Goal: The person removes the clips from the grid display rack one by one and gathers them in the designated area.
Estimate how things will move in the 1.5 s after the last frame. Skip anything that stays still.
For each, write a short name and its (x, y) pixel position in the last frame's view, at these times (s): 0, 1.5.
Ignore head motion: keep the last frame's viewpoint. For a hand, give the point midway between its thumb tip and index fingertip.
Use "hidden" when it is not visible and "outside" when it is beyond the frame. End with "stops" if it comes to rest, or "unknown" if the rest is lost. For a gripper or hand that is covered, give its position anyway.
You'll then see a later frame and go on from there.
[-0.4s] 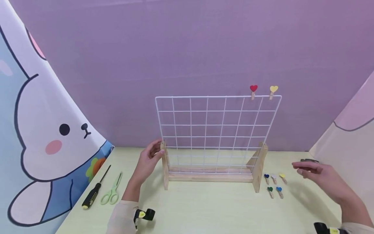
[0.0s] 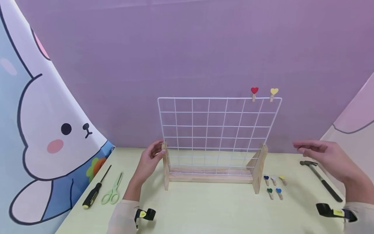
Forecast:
right hand: (296, 148) (281, 89)

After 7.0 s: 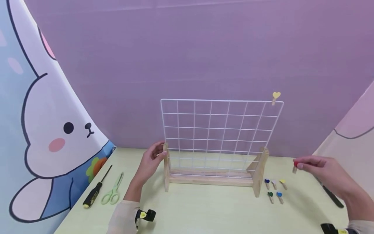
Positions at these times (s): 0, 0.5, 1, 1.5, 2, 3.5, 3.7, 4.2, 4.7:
red heart clip: (296, 166) (293, 190) (291, 199) (289, 196) stops
right hand: (296, 164) (293, 189) (291, 198) (289, 194) (288, 193) (293, 188) (300, 175) (300, 133) (295, 110)

